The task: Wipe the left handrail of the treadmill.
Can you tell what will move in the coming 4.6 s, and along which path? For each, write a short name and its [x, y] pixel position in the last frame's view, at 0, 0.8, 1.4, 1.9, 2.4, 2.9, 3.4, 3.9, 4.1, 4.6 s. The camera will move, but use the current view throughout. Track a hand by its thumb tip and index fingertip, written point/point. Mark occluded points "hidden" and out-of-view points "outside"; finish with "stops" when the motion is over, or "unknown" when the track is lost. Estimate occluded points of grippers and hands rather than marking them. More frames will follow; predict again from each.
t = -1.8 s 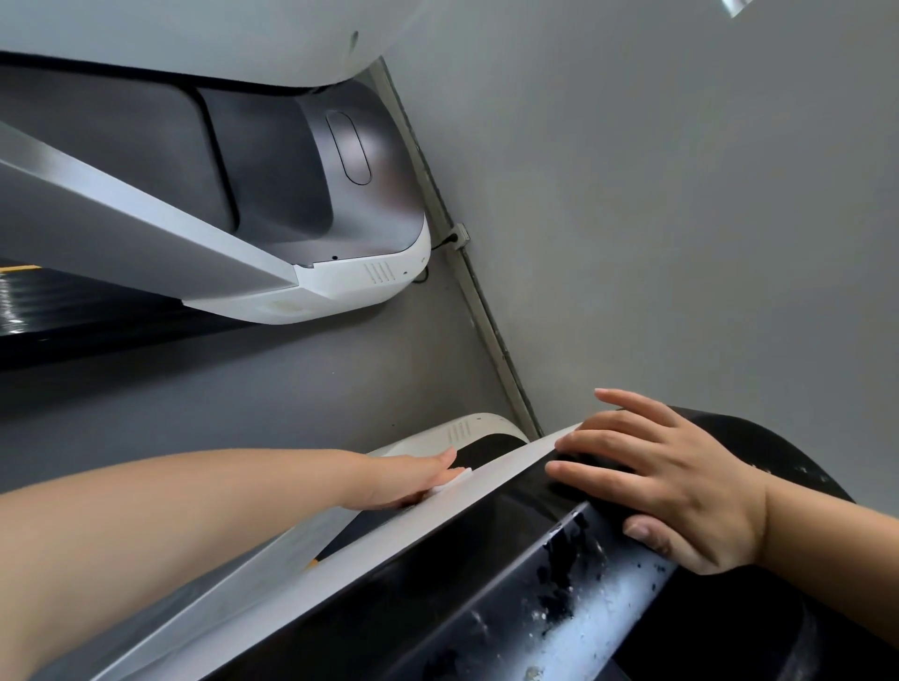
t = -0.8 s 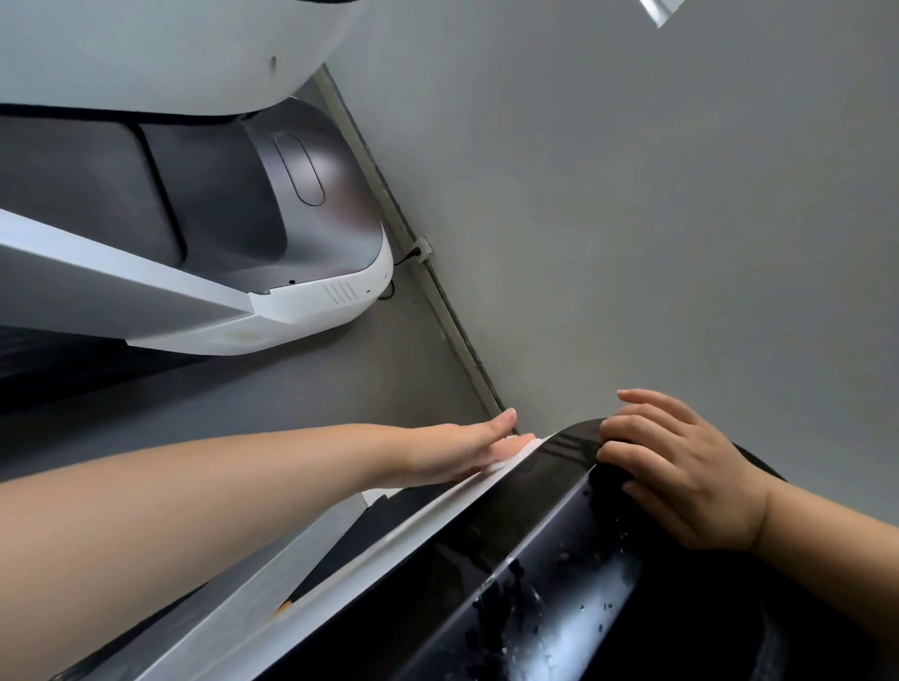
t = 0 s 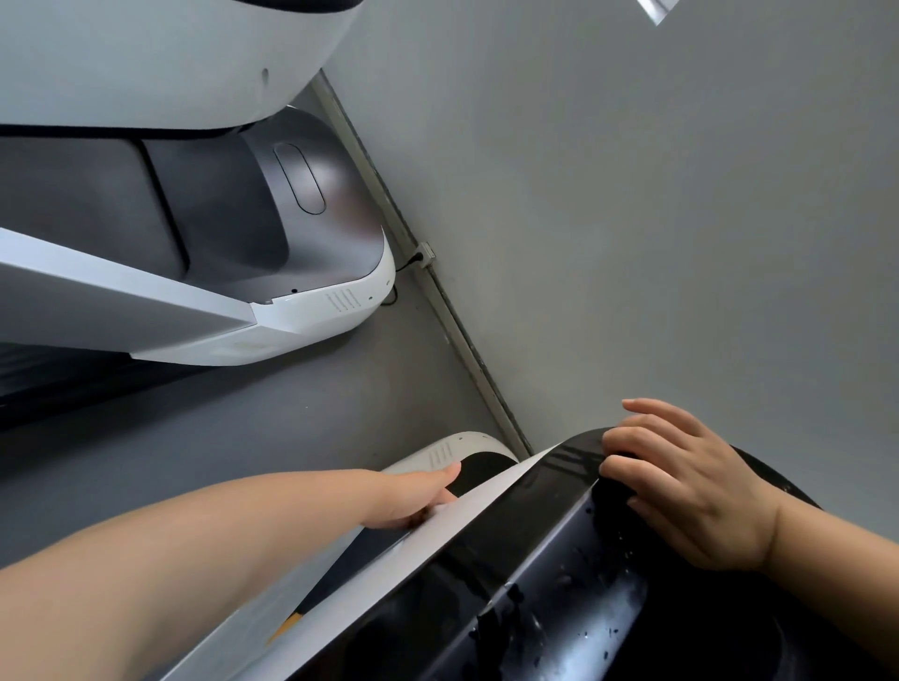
white cleaning wipe: [435, 510] [598, 447] [650, 432] [784, 477] [842, 534] [837, 520] [823, 524] [784, 494] [799, 505] [675, 489]
left hand: [458, 462]/[466, 525] [605, 410]/[599, 432] [673, 414]/[659, 433] [789, 531]/[789, 482] [789, 577]/[870, 551] [777, 573]/[871, 557] [766, 564]/[858, 534] [736, 541]/[810, 491] [764, 573]/[816, 493] [701, 599]/[672, 449]
right hand: [624, 474]/[599, 454] [678, 414]/[669, 421] [722, 562]/[723, 531] [816, 584]/[861, 525] outside outside outside outside outside outside

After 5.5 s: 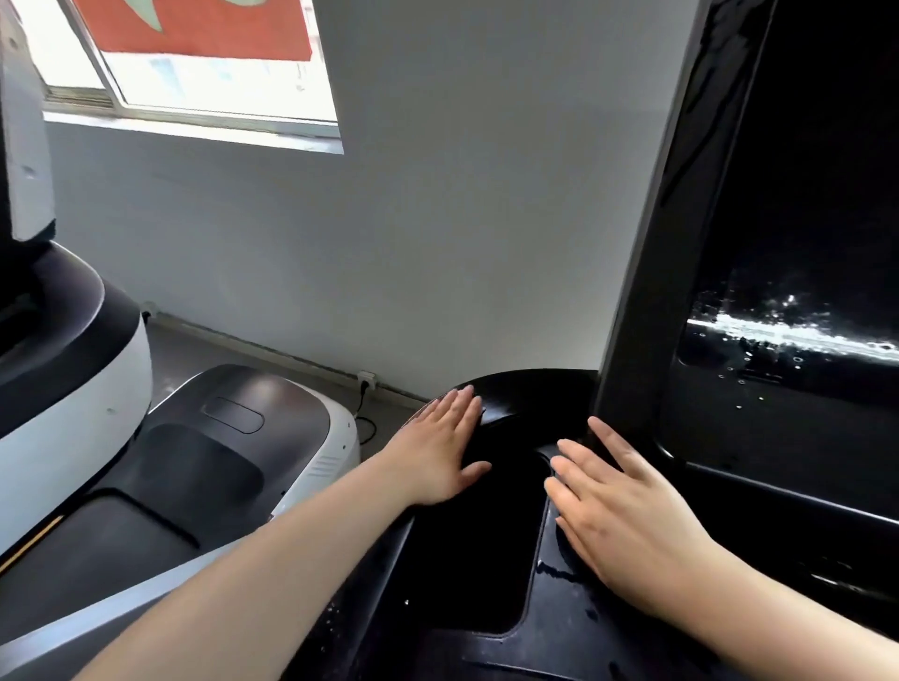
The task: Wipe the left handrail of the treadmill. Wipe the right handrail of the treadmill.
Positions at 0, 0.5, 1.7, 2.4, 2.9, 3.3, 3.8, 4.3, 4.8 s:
white cleaning wipe: [472, 403] [577, 410] [365, 551] [399, 440] [369, 494] outside [364, 601] [396, 609] [392, 625]
left hand: [492, 456]/[479, 384] [560, 459]/[591, 414] [339, 598]/[383, 584] outside/[283, 633] outside outside/[210, 671] outside/[245, 665] outside/[248, 670] outside/[247, 672]
right hand: [569, 499]/[574, 482] [600, 539]/[582, 485] [353, 607]/[348, 536] [388, 471]/[382, 447] [366, 538]/[351, 498] outside [315, 659]/[350, 589] [324, 616]/[380, 571] [338, 629]/[387, 582]

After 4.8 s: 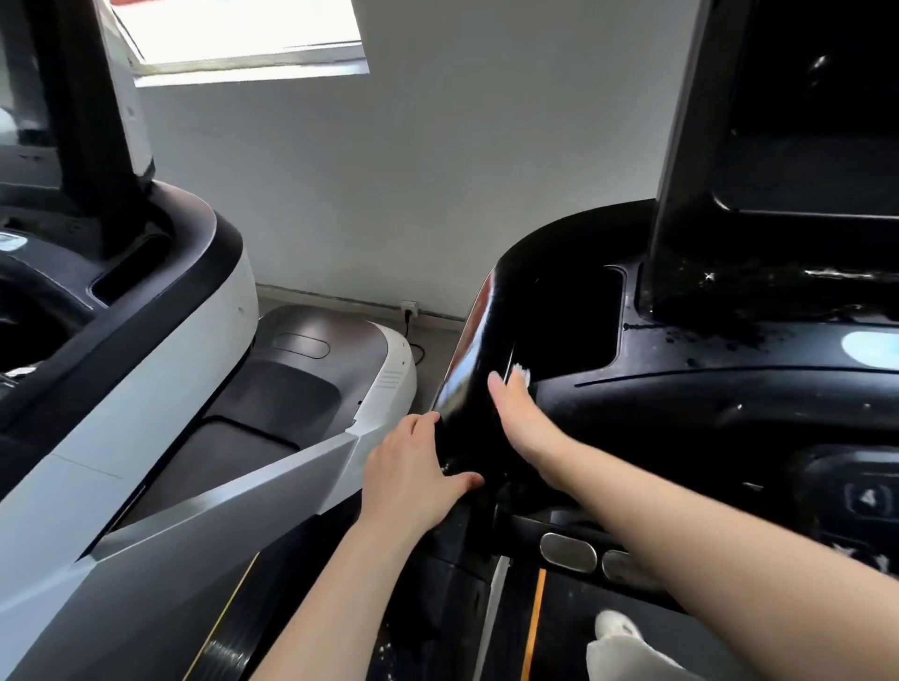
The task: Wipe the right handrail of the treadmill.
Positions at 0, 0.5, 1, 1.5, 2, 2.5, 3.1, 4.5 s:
white cleaning wipe: [521, 376] [520, 370] [497, 373] [429, 477] [402, 502] [381, 554] [441, 554] [334, 643]
left hand: [482, 462]/[437, 395] [487, 509]/[418, 429] [476, 575]/[399, 474] [442, 631]/[368, 516] [424, 672]/[348, 574] [422, 673]/[335, 583] [422, 671]/[340, 581] outside
right hand: [489, 372]/[509, 360] [483, 381]/[499, 356] [460, 410]/[469, 379] [423, 536]/[404, 492] [396, 547]/[369, 514] [380, 637]/[371, 589] [426, 661]/[442, 530] outside/[321, 661]

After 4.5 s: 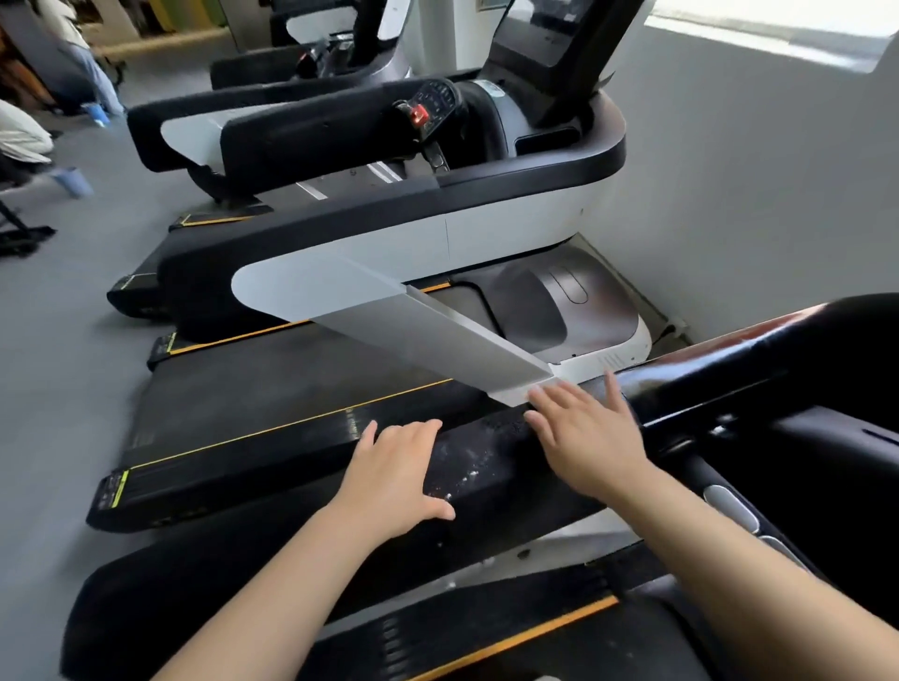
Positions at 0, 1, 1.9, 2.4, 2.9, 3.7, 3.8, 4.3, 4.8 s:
white cleaning wipe: [551, 385] [342, 464] [196, 547] [342, 497] [407, 477] [603, 421] [589, 423] [633, 405] [687, 431]
left hand: [459, 502]/[440, 407] [239, 583]/[237, 480] [121, 614]/[131, 524] [189, 611]/[198, 521] [268, 579]/[282, 494] [436, 533]/[461, 456] [456, 526]/[480, 449] [567, 472]/[584, 408] [526, 508]/[548, 453]
right hand: [528, 406]/[526, 395] [312, 508]/[335, 479] [150, 637]/[184, 559] [287, 545]/[342, 482] [355, 514]/[400, 461] [567, 449]/[587, 404] [544, 456]/[570, 410] [595, 449]/[610, 398] [621, 427]/[675, 417]

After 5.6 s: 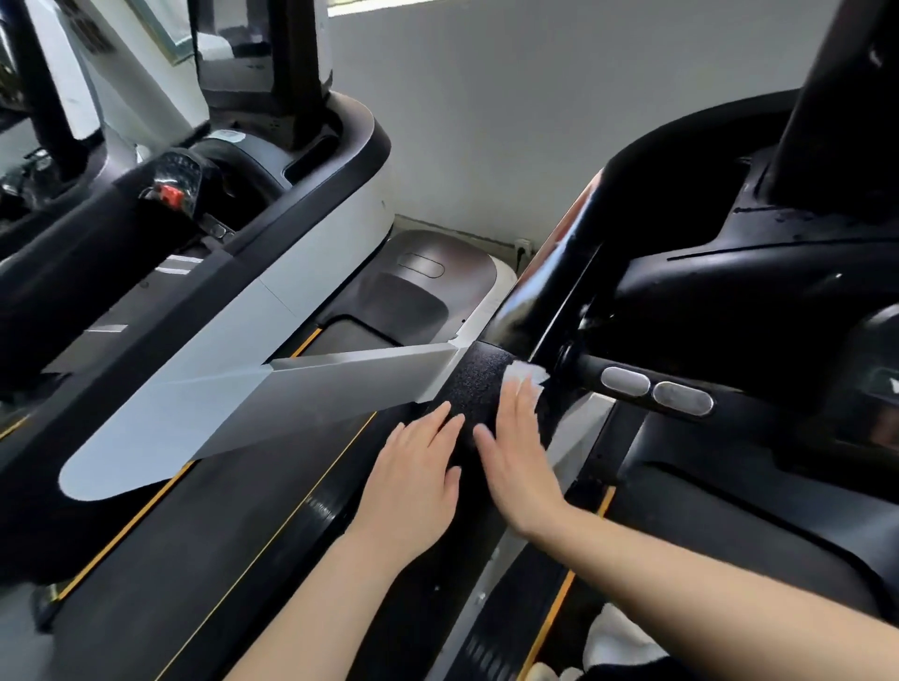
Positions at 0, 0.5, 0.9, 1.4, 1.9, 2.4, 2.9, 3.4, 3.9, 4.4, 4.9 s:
white cleaning wipe: [525, 378] [527, 395] [537, 410] [557, 406] [553, 429] [537, 425] [538, 389] [551, 439] [534, 480] [539, 466] [549, 446]
left hand: [459, 455]/[463, 396] [464, 469]/[469, 405] [503, 433]/[520, 368] [511, 434]/[525, 366] [497, 443]/[489, 388] [487, 445]/[492, 387] [470, 433]/[488, 387] stops
right hand: [470, 421]/[508, 367] [481, 430]/[516, 390] [503, 424]/[534, 392] [535, 407]/[556, 391] [536, 428]/[555, 410] [509, 450]/[529, 411] [519, 435]/[523, 385] [535, 447]/[547, 427] [530, 479]/[533, 472] [534, 468]/[545, 446] [549, 440]/[555, 425]

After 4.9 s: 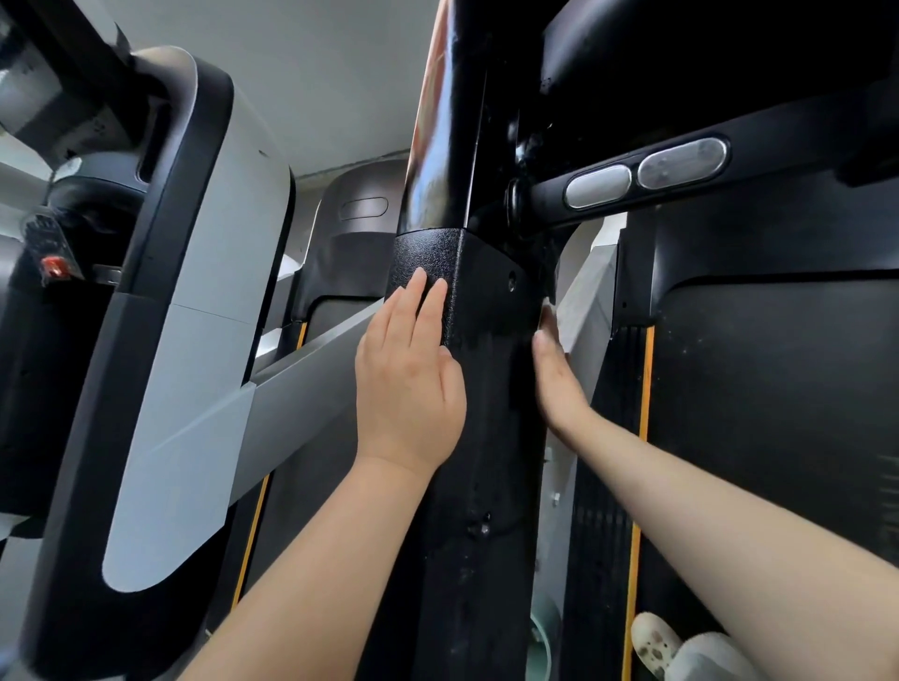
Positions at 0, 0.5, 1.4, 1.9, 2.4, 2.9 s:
white cleaning wipe: [548, 317] [538, 308] [507, 267] [483, 241] [447, 320] [464, 367]
left hand: [436, 346]/[433, 284] [435, 347]/[435, 287] [433, 345]/[433, 284] [370, 345]/[374, 287] [379, 481]/[381, 434] [375, 489]/[380, 432]
right hand: [541, 310]/[547, 290] [520, 328]/[536, 285] [484, 317]/[495, 257] [454, 289]/[468, 225] [429, 384]/[430, 306] [440, 428]/[452, 352]

